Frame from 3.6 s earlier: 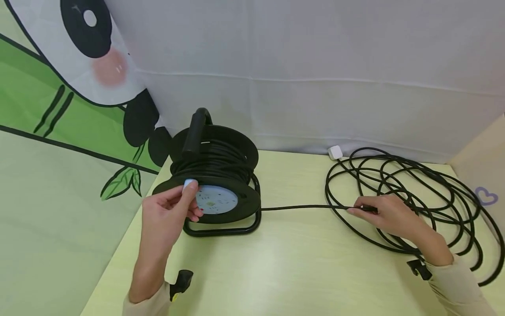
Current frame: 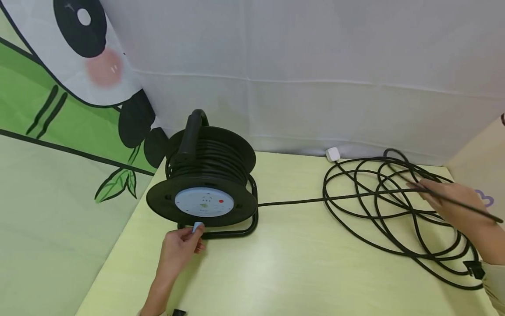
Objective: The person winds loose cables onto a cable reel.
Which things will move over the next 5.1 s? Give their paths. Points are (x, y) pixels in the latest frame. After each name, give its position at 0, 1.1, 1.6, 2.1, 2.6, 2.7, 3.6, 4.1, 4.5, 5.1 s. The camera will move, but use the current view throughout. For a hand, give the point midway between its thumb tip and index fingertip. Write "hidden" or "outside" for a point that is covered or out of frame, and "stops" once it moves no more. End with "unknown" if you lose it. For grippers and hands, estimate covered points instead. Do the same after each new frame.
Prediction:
left hand: (198, 230) (163, 216) (156, 205) (166, 193) (188, 191) (198, 193) (233, 206) (248, 217) (245, 227) (215, 231)

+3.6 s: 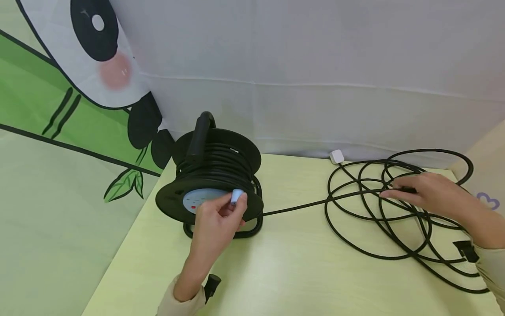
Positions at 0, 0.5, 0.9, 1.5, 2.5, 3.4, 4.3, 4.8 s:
left hand: (239, 205) (254, 216) (250, 227) (220, 231) (180, 220) (170, 197) (201, 192) (228, 198)
right hand: (380, 197) (412, 183) (420, 182) (406, 187) (391, 198) (371, 204) (351, 208) (343, 207)

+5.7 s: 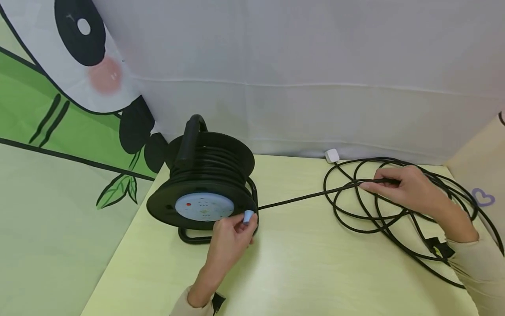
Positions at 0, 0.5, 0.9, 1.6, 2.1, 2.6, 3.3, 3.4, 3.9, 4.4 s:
left hand: (248, 225) (238, 233) (220, 235) (196, 234) (171, 226) (160, 216) (166, 200) (170, 198) (193, 196) (226, 204)
right hand: (366, 191) (406, 172) (419, 171) (407, 180) (398, 183) (395, 187) (387, 193) (382, 194) (366, 197) (358, 200)

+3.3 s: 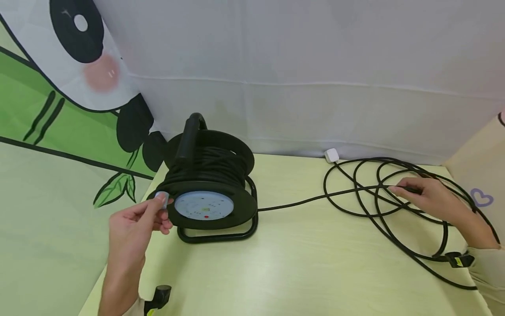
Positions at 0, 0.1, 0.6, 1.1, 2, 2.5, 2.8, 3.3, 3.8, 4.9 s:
left hand: (163, 199) (167, 197) (191, 195) (224, 203) (239, 232) (213, 235) (189, 231) (172, 225) (160, 215) (176, 198)
right hand: (387, 193) (382, 194) (366, 197) (358, 200) (383, 196) (421, 182) (432, 181) (410, 192) (392, 197) (358, 200)

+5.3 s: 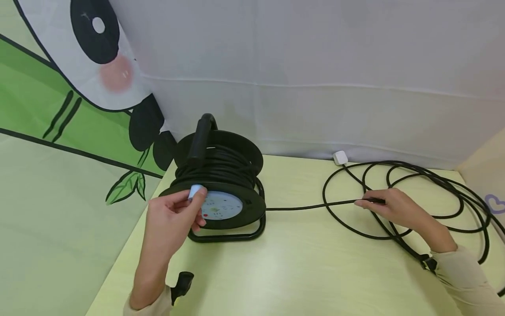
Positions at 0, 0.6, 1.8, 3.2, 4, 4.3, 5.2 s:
black cable with white plug: (410, 206) (409, 204) (422, 209) (426, 218) stops
left hand: (200, 195) (231, 202) (253, 230) (193, 230) (170, 217) (168, 213) (187, 199)
right hand: (352, 205) (343, 208) (356, 203) (438, 203) (410, 216) (395, 215) (358, 217)

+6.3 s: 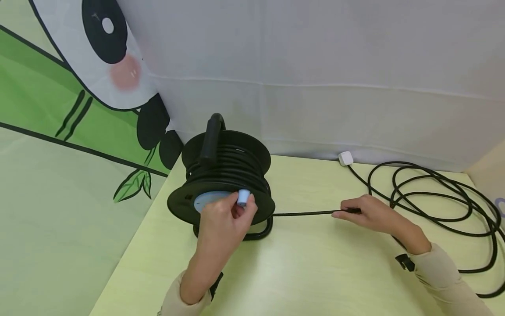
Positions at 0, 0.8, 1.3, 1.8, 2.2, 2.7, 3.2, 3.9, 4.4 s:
left hand: (238, 208) (261, 220) (259, 231) (244, 233) (232, 231) (199, 226) (180, 212) (187, 198) (204, 196)
right hand: (336, 217) (333, 210) (338, 208) (357, 205) (372, 205) (430, 193) unknown

